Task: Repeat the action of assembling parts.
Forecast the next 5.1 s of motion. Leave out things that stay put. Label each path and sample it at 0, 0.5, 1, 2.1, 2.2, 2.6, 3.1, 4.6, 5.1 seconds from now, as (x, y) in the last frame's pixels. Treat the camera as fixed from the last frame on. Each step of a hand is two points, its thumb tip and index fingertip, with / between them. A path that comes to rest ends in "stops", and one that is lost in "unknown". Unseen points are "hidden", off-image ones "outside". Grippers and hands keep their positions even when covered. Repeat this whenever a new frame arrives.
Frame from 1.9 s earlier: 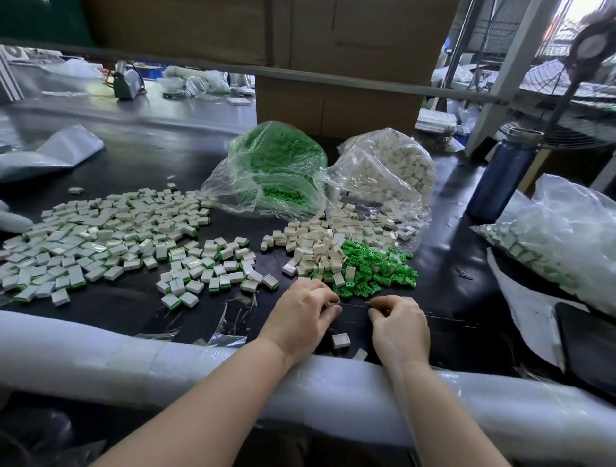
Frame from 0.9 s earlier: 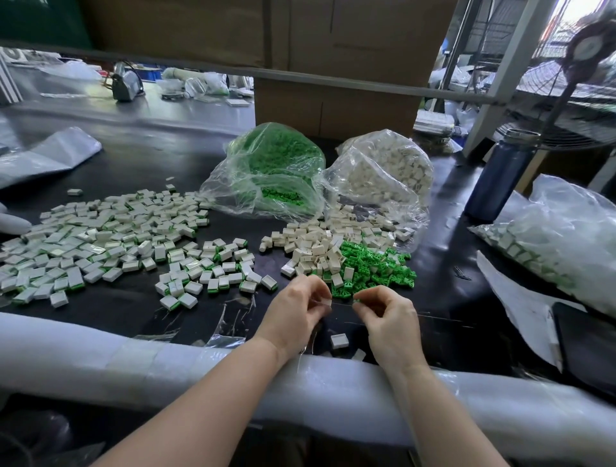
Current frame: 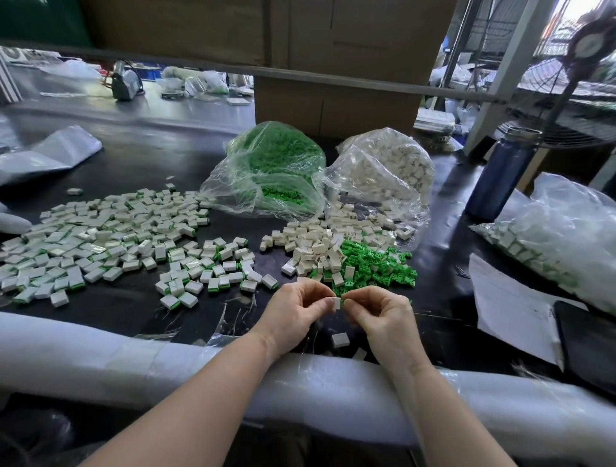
left hand: (334, 299)/(337, 299) (335, 305)/(343, 307) (337, 303)/(346, 304) (334, 301)/(338, 308) (336, 305)/(338, 311) (336, 301)/(341, 305) (338, 303)/(343, 306) (336, 309)/(339, 311) (338, 311)/(339, 309)
right hand: (342, 303)/(340, 301) (337, 312)/(342, 306) (337, 308)/(343, 304) (339, 305)/(341, 316) (338, 308)/(340, 319) (340, 302)/(341, 305) (342, 301)/(342, 308) (339, 306)/(339, 313) (338, 311)/(339, 320)

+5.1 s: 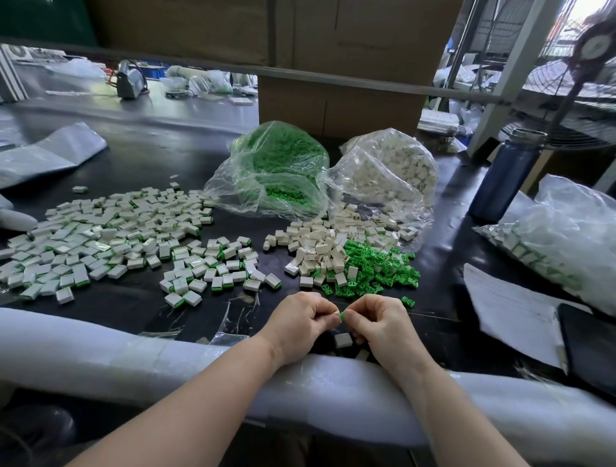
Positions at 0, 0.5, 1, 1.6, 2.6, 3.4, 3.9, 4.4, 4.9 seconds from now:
left hand: (341, 311)/(342, 309) (343, 311)/(344, 312) (343, 308)/(345, 310) (338, 304)/(345, 305) (348, 318)/(353, 313) (349, 321)/(355, 316) (350, 323)/(355, 318) (342, 307)/(346, 303) (343, 308)/(347, 305)
right hand: (341, 311)/(343, 320) (341, 315)/(343, 323) (341, 309)/(342, 315) (343, 297)/(336, 302) (335, 306)/(325, 316) (336, 306)/(327, 320) (337, 306)/(328, 322) (342, 302)/(340, 297) (341, 303)/(342, 306)

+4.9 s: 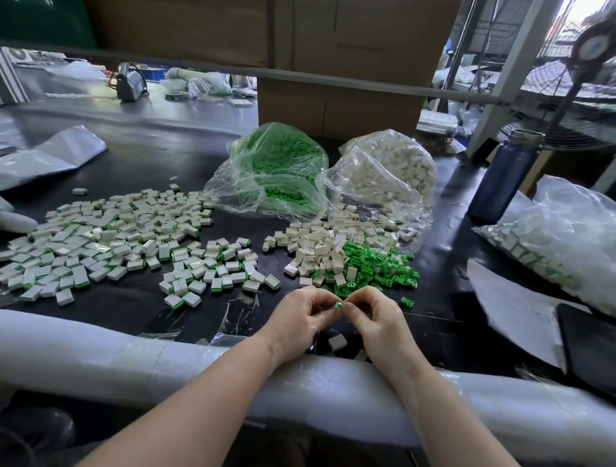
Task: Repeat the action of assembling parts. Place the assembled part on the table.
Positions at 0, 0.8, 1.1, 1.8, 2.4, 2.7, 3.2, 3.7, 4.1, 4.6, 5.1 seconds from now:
white plastic housing: (337, 305) (247, 289) stops
white plastic housing: (305, 281) (305, 281) (313, 289) (325, 305) (333, 302) (337, 305) (332, 300) (334, 301) (338, 303) (338, 309) (337, 314)
left hand: (342, 309)/(346, 306) (308, 288)/(294, 261) (317, 291)/(310, 275) (328, 297)/(324, 292) (330, 300)/(343, 292) (336, 303)/(341, 297) (329, 298)/(345, 290) (337, 299)/(339, 293) (337, 300)/(335, 297) (336, 303)/(343, 301) (335, 307)/(346, 308)
right hand: (340, 304)/(341, 306) (369, 299)/(364, 298) (357, 299)/(347, 278) (350, 299)/(352, 297) (346, 302)/(346, 299) (345, 302)/(344, 300) (346, 301)/(344, 301) (346, 301)/(346, 300) (342, 303)/(342, 302) (340, 308)/(344, 303) (339, 313)/(342, 308)

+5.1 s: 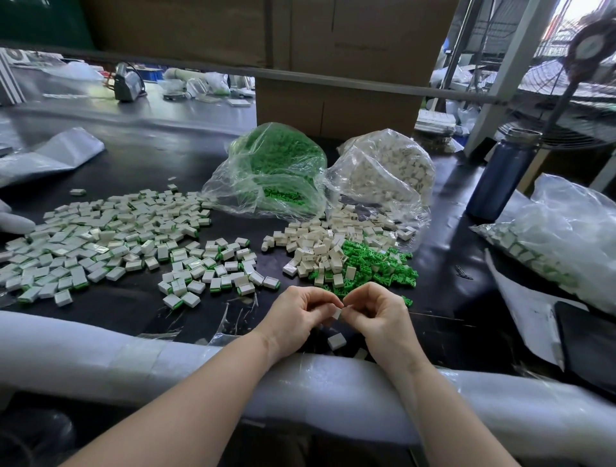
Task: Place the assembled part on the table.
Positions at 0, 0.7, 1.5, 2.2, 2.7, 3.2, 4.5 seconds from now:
right hand: (338, 312)/(341, 307) (342, 303)/(340, 307) (338, 315)/(341, 326) (344, 307)/(346, 304) (341, 306)/(341, 317) (339, 316)/(340, 326) (342, 297)/(339, 302)

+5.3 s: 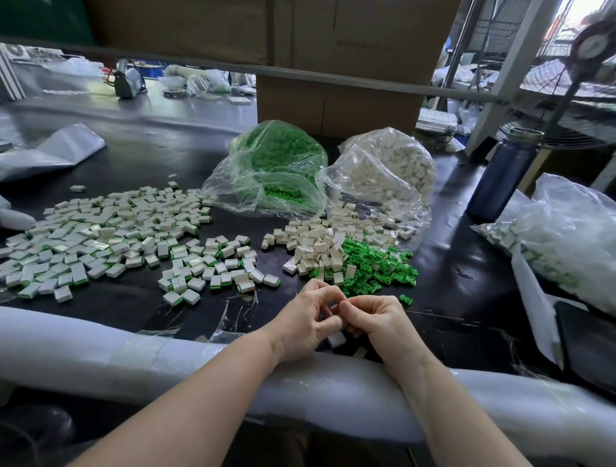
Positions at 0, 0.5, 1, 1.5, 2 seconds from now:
left hand: (343, 316)/(349, 313) (344, 316)/(350, 313) (341, 301)/(343, 299) (338, 300)/(338, 298) (286, 278)/(282, 263)
right hand: (334, 305)/(329, 315) (336, 304)/(329, 315) (341, 301)/(342, 303) (347, 295)/(347, 301) (364, 292)/(363, 300)

